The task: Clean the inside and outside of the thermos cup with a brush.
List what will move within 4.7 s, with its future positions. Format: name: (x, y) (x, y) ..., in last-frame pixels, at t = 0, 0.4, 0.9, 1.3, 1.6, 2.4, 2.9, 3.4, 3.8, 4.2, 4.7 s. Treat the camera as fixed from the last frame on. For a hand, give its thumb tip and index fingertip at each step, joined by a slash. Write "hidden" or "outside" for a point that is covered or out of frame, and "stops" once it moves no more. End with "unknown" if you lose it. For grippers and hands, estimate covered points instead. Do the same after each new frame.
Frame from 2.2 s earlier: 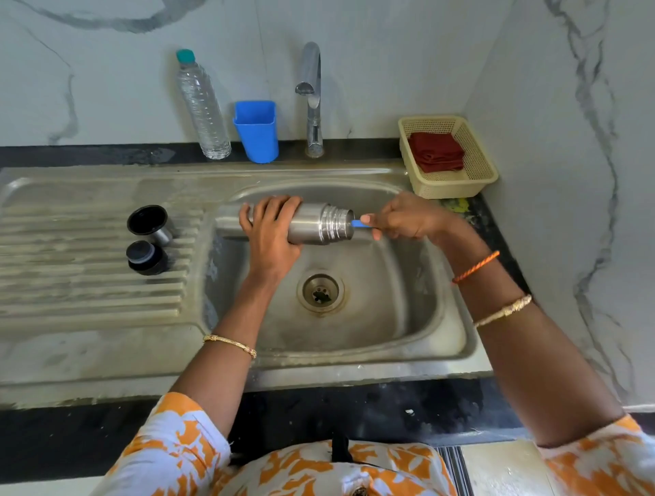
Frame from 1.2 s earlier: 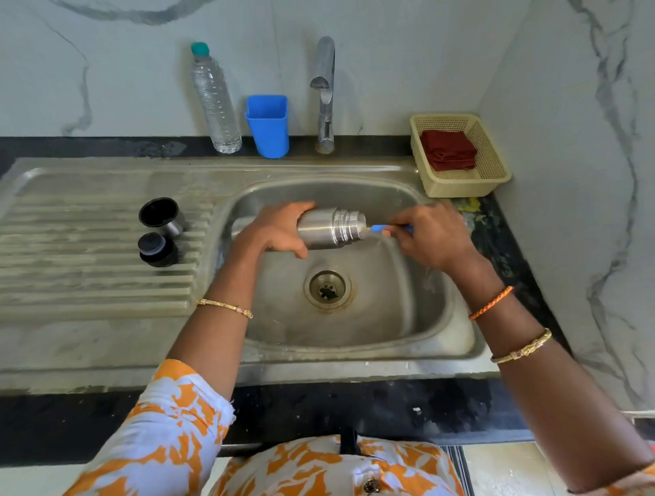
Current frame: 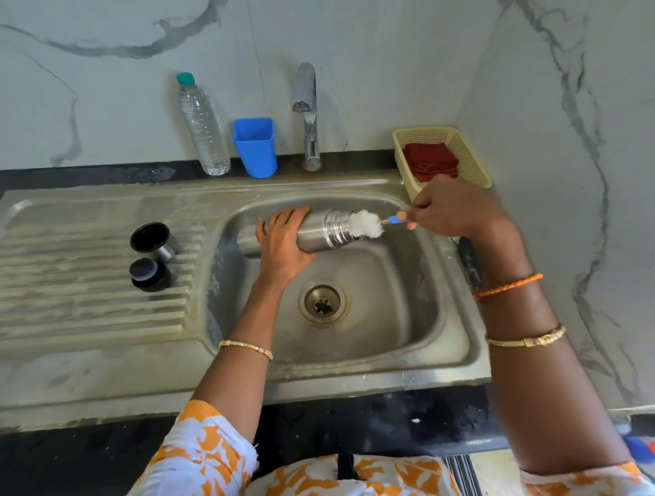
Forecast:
stainless steel thermos: (304, 232) (300, 239) (298, 230) (302, 227) (312, 232) (305, 249) (293, 242) (311, 228) (305, 236) (308, 248) (302, 253)
blue and white bottle brush: (375, 223) (363, 213) (357, 211) (343, 208) (360, 201) (360, 229) (354, 235) (377, 222) (367, 236) (371, 240) (385, 231)
left hand: (315, 253)/(306, 211) (312, 260)/(303, 215) (312, 258)/(299, 211) (313, 256)/(302, 211) (323, 263)/(309, 212) (316, 272)/(307, 227) (304, 264)/(297, 223) (319, 250)/(316, 205) (311, 261)/(311, 216) (317, 270)/(317, 228) (310, 281)/(307, 236)
right hand: (396, 212)/(407, 228) (380, 192)/(387, 191) (384, 190)/(385, 189) (383, 206)/(377, 208) (397, 174)/(389, 167) (393, 208)/(392, 210) (388, 217)/(399, 217) (414, 213)/(414, 217) (407, 226)/(409, 229) (404, 224)/(420, 232) (408, 215)/(445, 210)

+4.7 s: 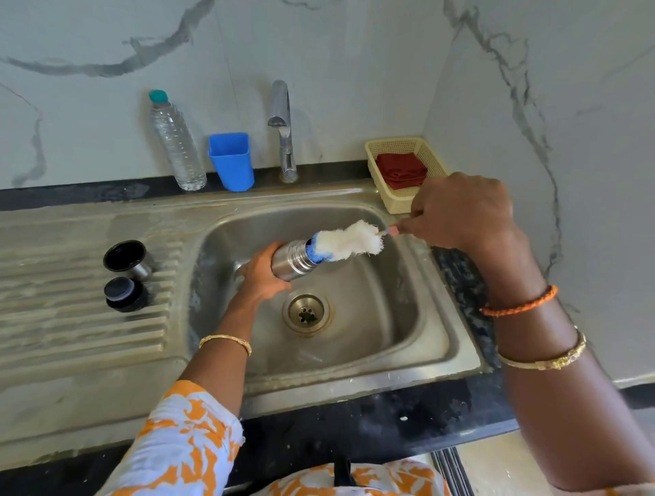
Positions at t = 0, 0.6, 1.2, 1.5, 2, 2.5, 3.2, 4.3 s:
stainless steel thermos: (283, 264) (292, 258) (294, 257) (298, 271) (288, 280) (295, 257) (294, 283) (262, 256)
blue and white bottle brush: (363, 237) (371, 233) (368, 179) (374, 184) (349, 192) (365, 142) (399, 120) (292, 241)
left hand: (294, 291)/(288, 247) (307, 287)/(298, 242) (310, 287)/(292, 244) (315, 301)/(298, 260) (304, 312)/(287, 271) (313, 284)/(295, 246) (306, 305)/(301, 268) (259, 230)/(266, 228)
right hand: (384, 221)/(417, 214) (395, 210)/(432, 206) (428, 149)/(460, 124) (356, 196)/(359, 184) (365, 165)/(359, 163) (387, 98)/(379, 99) (432, 80)/(430, 86) (316, 284)/(298, 266)

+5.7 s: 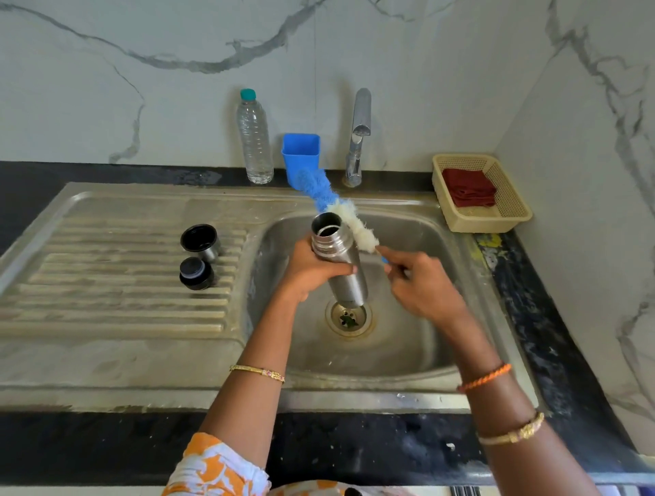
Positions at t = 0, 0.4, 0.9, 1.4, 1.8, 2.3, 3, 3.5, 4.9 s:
stainless steel thermos: (341, 262) (337, 255) (325, 274) (316, 273) (322, 273) (290, 267) (325, 223) (338, 280) (324, 262)
blue and white bottle brush: (361, 236) (365, 244) (358, 273) (378, 248) (382, 228) (374, 236) (375, 269) (352, 206) (355, 209)
left hand: (354, 268)/(341, 242) (350, 260)/(339, 235) (342, 245)/(330, 226) (348, 264)/(338, 235) (353, 270)/(347, 237) (342, 251)/(320, 214) (347, 249)/(330, 204) (361, 291)/(371, 256) (356, 269)/(350, 235)
right hand: (389, 266)/(376, 242) (384, 285)/(375, 257) (380, 320)/(374, 285) (419, 287)/(407, 255) (424, 255)/(409, 230) (408, 287)/(393, 248) (395, 299)/(380, 287) (384, 246)/(368, 238) (378, 223)/(369, 212)

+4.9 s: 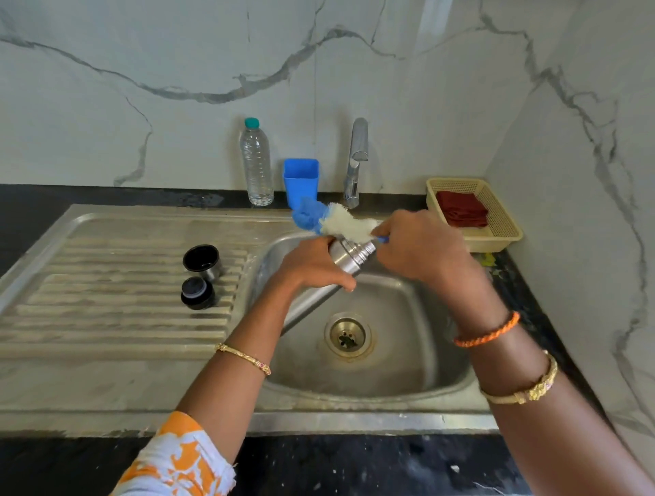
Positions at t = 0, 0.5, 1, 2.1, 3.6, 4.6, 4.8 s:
stainless steel thermos: (325, 279) (320, 287) (330, 255) (345, 265) (312, 253) (299, 268) (293, 277)
blue and white bottle brush: (355, 228) (357, 243) (362, 243) (366, 271) (383, 297) (376, 304) (328, 294)
left hand: (356, 286)/(350, 253) (351, 270)/(345, 246) (334, 213)/(317, 210) (328, 234)/(316, 234) (289, 219)/(282, 227) (273, 239)/(272, 239) (281, 242)/(278, 242)
right hand: (378, 241)/(369, 230) (394, 285)/(382, 252) (382, 276)/(377, 255) (390, 311)/(385, 287) (397, 338)/(395, 313) (405, 339)/(392, 317) (357, 338)/(346, 311)

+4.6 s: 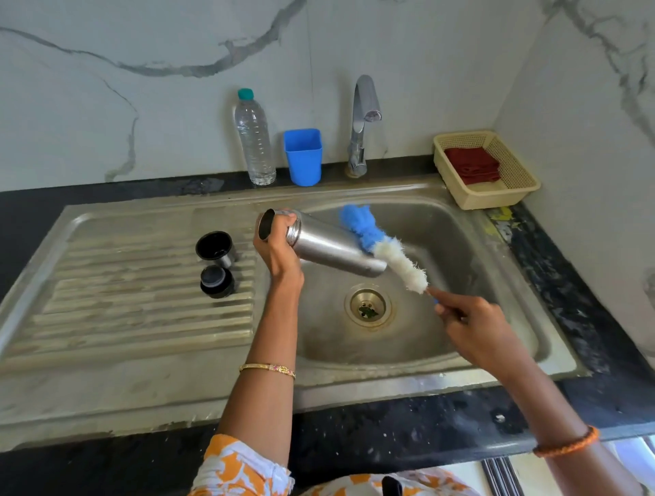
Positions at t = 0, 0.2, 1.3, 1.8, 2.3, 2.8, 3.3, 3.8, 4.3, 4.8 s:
stainless steel thermos: (323, 243) (319, 253) (368, 244) (348, 246) (338, 242) (351, 245) (351, 230) (350, 242) (359, 239) (364, 241)
blue and white bottle brush: (406, 271) (360, 266) (427, 244) (414, 246) (369, 237) (374, 234) (413, 260) (370, 235) (424, 242) (424, 234)
left hand: (294, 215)/(291, 216) (301, 219)/(297, 219) (331, 207)/(326, 204) (317, 204)/(305, 212) (326, 205)/(315, 205) (335, 209)/(328, 201) (310, 200)/(309, 201) (331, 212)/(323, 210) (317, 204)/(323, 199) (315, 197)/(325, 206)
right hand: (441, 302)/(424, 282) (396, 306)/(380, 281) (420, 244)/(404, 265) (403, 251)/(395, 267) (397, 267)/(380, 248) (404, 266)/(384, 247) (429, 286)/(415, 275) (389, 277)/(380, 246) (431, 239)/(412, 268) (423, 244)/(414, 258)

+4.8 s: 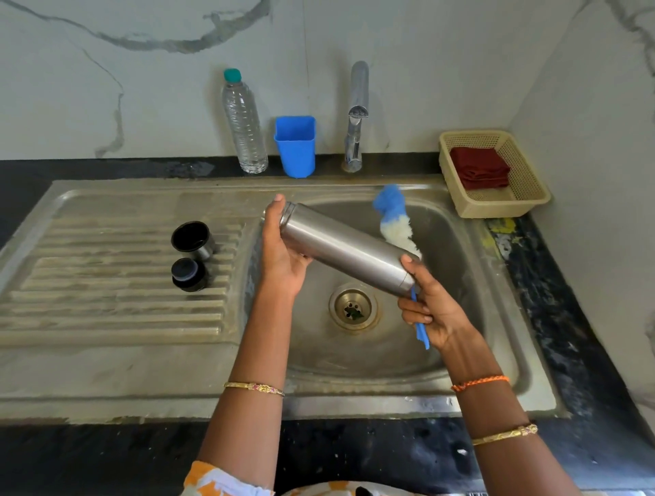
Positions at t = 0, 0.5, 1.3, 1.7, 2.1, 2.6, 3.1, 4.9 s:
stainless steel thermos: (340, 248) (317, 257) (329, 246) (326, 222) (339, 236) (333, 249) (324, 257) (331, 240)
blue and white bottle brush: (405, 245) (369, 265) (338, 222) (375, 280) (398, 279) (385, 248) (345, 244) (397, 234)
left hand: (289, 197)/(302, 206) (295, 213)/(291, 215) (310, 198)/(314, 204) (265, 179)/(278, 190) (275, 183)/(290, 189) (300, 200)/(286, 207) (318, 218)/(306, 211) (279, 197)/(295, 199)
right hand: (402, 257)/(394, 270) (389, 295)/(378, 285) (359, 262)/(348, 238) (390, 301)/(379, 294) (415, 254)/(386, 281) (387, 269)/(372, 281) (363, 280)/(351, 263) (396, 246)/(379, 263)

